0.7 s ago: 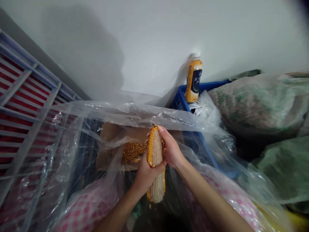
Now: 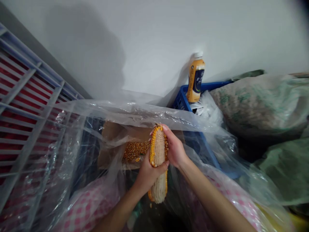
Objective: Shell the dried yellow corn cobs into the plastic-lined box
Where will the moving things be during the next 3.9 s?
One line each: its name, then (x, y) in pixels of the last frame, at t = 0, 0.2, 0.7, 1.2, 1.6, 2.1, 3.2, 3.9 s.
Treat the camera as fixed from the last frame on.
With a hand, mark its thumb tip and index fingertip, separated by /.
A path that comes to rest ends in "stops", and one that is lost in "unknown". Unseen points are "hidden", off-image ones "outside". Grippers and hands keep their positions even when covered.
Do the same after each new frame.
partly shelled yellow corn cob: (158, 164) (158, 163) (159, 162) (159, 163) (160, 164) (159, 162) (150, 159) (149, 161)
left hand: (168, 162)/(161, 152) (168, 162)/(160, 150) (169, 163)/(160, 148) (168, 161)/(160, 152) (170, 162)/(161, 155) (168, 160)/(161, 151) (147, 140)/(158, 149) (146, 140)/(158, 154)
right hand: (163, 127)/(158, 128) (163, 128)/(157, 127) (162, 128)/(157, 129) (167, 126)/(154, 124) (163, 128)/(154, 129) (163, 128)/(154, 128) (151, 134)/(152, 136) (152, 135)/(152, 138)

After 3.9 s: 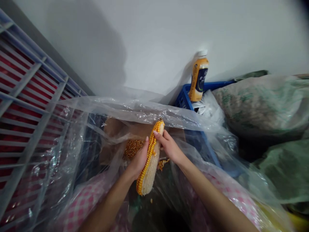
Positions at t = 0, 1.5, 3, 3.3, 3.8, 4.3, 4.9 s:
partly shelled yellow corn cob: (151, 158) (160, 153) (153, 144) (152, 146) (147, 155) (147, 157) (149, 155)
left hand: (148, 137)/(160, 151) (158, 147)/(159, 149) (148, 137)/(153, 139) (150, 133)/(148, 135) (147, 133)/(142, 133) stops
right hand: (154, 132)/(154, 135) (173, 124)/(160, 131) (158, 131)/(152, 142) (157, 132)/(151, 146) (150, 140)/(148, 156) (150, 136)/(147, 152) (148, 136)/(145, 146)

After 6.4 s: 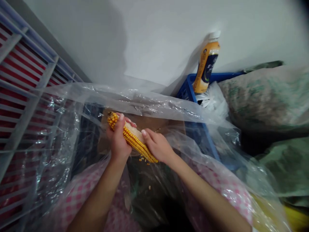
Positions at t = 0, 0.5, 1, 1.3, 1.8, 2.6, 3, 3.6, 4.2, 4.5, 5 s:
partly shelled yellow corn cob: (134, 137) (123, 134) (130, 138) (120, 135) (135, 145) (129, 138) (129, 139) (122, 136) (125, 141) (119, 135) (122, 135)
left hand: (124, 115)/(121, 119) (103, 113)/(105, 118) (110, 112)/(113, 117) (95, 112)/(100, 119) (106, 115)/(111, 120) (99, 117)/(104, 122) (106, 115)/(110, 119) (101, 116)/(105, 121) (105, 114)/(107, 119) (97, 115)/(101, 121) (109, 114)/(108, 121)
right hand: (144, 128)/(142, 140) (146, 130)/(143, 143) (158, 120)/(151, 140) (149, 130)/(146, 142) (154, 124)/(147, 145) (158, 125)/(148, 138) (155, 124)/(150, 143) (144, 134)/(145, 143) (146, 129)/(148, 147) (146, 131)/(143, 136) (145, 135)/(146, 147)

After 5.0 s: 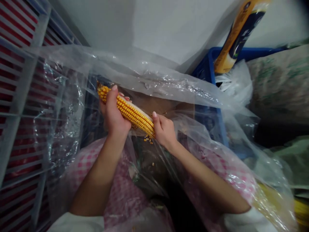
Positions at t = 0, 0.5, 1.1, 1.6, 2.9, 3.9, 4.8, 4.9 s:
partly shelled yellow corn cob: (128, 111) (133, 116) (136, 121) (133, 119) (139, 122) (149, 128) (155, 132) (154, 134)
left hand: (114, 85)/(113, 94) (125, 90)/(120, 97) (132, 94)/(127, 100) (125, 89)/(121, 97) (130, 90)/(126, 97) (151, 103)/(144, 107) (155, 108)/(153, 107) (157, 110)/(156, 109)
right hand: (153, 114)/(153, 128) (158, 107)/(158, 119) outside (146, 194)/(143, 193) (168, 98)/(156, 114) (153, 112)/(149, 125) (157, 110)/(151, 124) (157, 112)/(152, 127)

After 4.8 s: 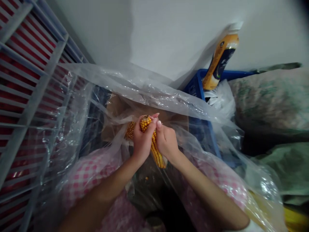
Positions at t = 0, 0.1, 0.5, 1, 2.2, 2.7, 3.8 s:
partly shelled yellow corn cob: (153, 142) (153, 144) (153, 146) (156, 150) (163, 149) (161, 151) (161, 148)
left hand: (154, 120)/(152, 119) (155, 122)/(154, 121) (153, 117)/(154, 117) (156, 122)/(160, 121) (165, 125)/(168, 122) (164, 125)/(166, 120) (162, 128)/(166, 119)
right hand: (156, 122)/(149, 134) (155, 123)/(151, 137) (161, 115)/(154, 137) (160, 118)/(156, 136) (166, 116)/(162, 135) (169, 112)/(161, 133) (166, 115)/(157, 130)

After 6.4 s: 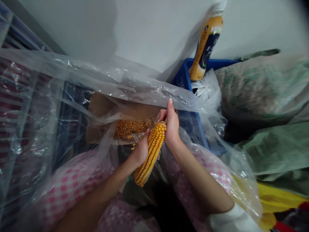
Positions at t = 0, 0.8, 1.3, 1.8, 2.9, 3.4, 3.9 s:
partly shelled yellow corn cob: (151, 153) (146, 154) (146, 153) (146, 153) (146, 157) (147, 160) (142, 165)
left hand: (148, 129)/(158, 145) (144, 124)/(156, 148) (144, 124)/(156, 147) (143, 127)/(156, 150) (148, 128)/(156, 157) (149, 133)/(156, 161) (146, 153)/(145, 174)
right hand: (170, 99)/(161, 121) (147, 114)/(137, 120) (154, 110)/(139, 119) (151, 123)/(139, 116) (154, 111)/(138, 120) (151, 121)/(142, 124) (152, 118)/(129, 123)

